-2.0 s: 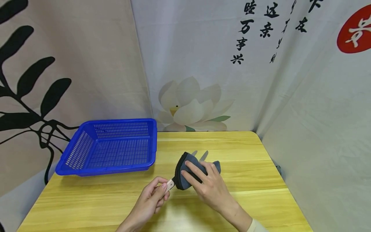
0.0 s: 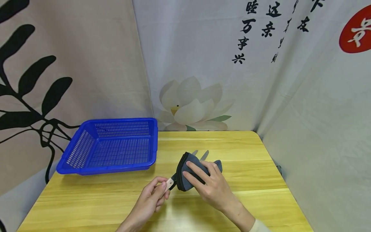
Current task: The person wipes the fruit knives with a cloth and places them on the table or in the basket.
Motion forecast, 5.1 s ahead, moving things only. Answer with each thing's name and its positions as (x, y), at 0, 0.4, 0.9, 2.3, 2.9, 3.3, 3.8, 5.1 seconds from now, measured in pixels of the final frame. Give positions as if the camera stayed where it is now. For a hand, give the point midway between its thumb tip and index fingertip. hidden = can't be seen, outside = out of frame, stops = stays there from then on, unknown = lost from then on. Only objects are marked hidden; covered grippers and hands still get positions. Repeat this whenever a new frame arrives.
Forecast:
dark gray cloth with black trim: (194, 171) (190, 175) (188, 175) (198, 166) (202, 164) (203, 165) (189, 176) (192, 172)
right hand: (185, 174) (182, 177) (181, 179) (188, 170) (191, 169) (192, 170) (180, 179) (182, 177)

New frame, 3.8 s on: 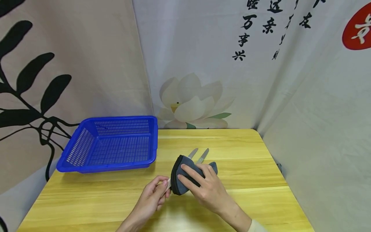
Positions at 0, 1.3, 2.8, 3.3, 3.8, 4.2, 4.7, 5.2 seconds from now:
pink-handled fruit knife: (169, 183) (172, 182) (167, 179) (158, 172) (146, 162) (135, 150) (124, 138) (117, 139)
dark gray cloth with black trim: (189, 175) (192, 171) (209, 165) (209, 171) (212, 176) (213, 179) (215, 180) (217, 182)
left hand: (166, 181) (168, 182) (160, 180) (152, 173) (138, 163) (126, 152) (114, 141) (109, 138)
right hand: (180, 178) (182, 175) (199, 168) (199, 173) (203, 177) (205, 178) (207, 178) (209, 177)

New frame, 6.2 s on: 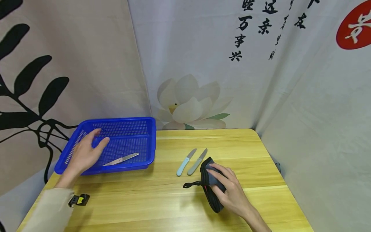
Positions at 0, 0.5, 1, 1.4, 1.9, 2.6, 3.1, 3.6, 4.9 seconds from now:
light blue-handled fruit knife: (186, 161) (186, 161) (186, 161) (186, 161) (186, 161) (187, 159) (188, 157) (186, 157) (170, 166)
dark gray cloth with black trim: (214, 182) (215, 181) (218, 181) (221, 180) (224, 181) (224, 182) (223, 183) (223, 183) (204, 176)
left hand: (101, 133) (116, 135) (145, 142) (171, 154) (177, 157) (179, 161) (180, 162) (178, 161) (165, 169)
right hand: (205, 177) (208, 176) (211, 174) (214, 174) (217, 174) (216, 175) (216, 175) (216, 176) (196, 173)

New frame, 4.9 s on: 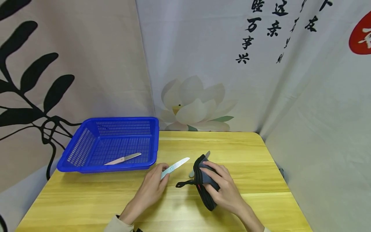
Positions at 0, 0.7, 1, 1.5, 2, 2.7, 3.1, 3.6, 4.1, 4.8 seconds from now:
light blue-handled fruit knife: (173, 168) (174, 172) (172, 175) (173, 175) (175, 172) (175, 172) (173, 171) (170, 175) (171, 174) (174, 171)
dark gray cloth with black trim: (206, 180) (196, 174) (193, 172) (194, 171) (198, 168) (208, 162) (198, 168) (189, 174) (192, 171) (198, 167)
left hand: (167, 170) (171, 173) (173, 174) (173, 175) (171, 175) stops
right hand: (198, 176) (186, 178) (184, 178) (185, 176) (188, 172) (199, 165) (188, 171) (182, 178) (184, 175) (188, 171)

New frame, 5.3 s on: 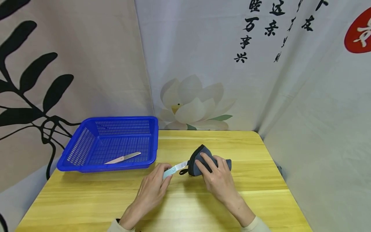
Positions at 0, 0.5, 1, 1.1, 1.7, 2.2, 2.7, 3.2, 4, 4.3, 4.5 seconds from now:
dark gray cloth with black trim: (205, 162) (194, 166) (195, 165) (197, 164) (204, 161) (198, 164) (192, 167) (198, 164) (206, 161) (207, 160) (195, 166)
right hand: (196, 164) (185, 170) (187, 169) (189, 168) (195, 164) (189, 168) (183, 172) (190, 168) (196, 164) (196, 164) (185, 171)

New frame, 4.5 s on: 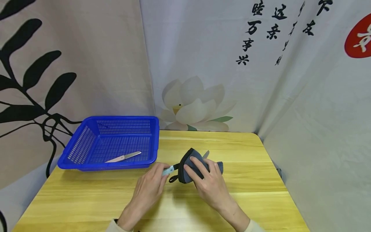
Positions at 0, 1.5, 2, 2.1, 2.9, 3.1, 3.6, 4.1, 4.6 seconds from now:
dark gray cloth with black trim: (196, 166) (206, 162) (201, 163) (197, 165) (189, 170) (191, 169) (197, 166) (207, 162) (210, 163)
right hand: (186, 171) (197, 165) (191, 167) (187, 170) (180, 174) (182, 174) (188, 170) (197, 166) (202, 165)

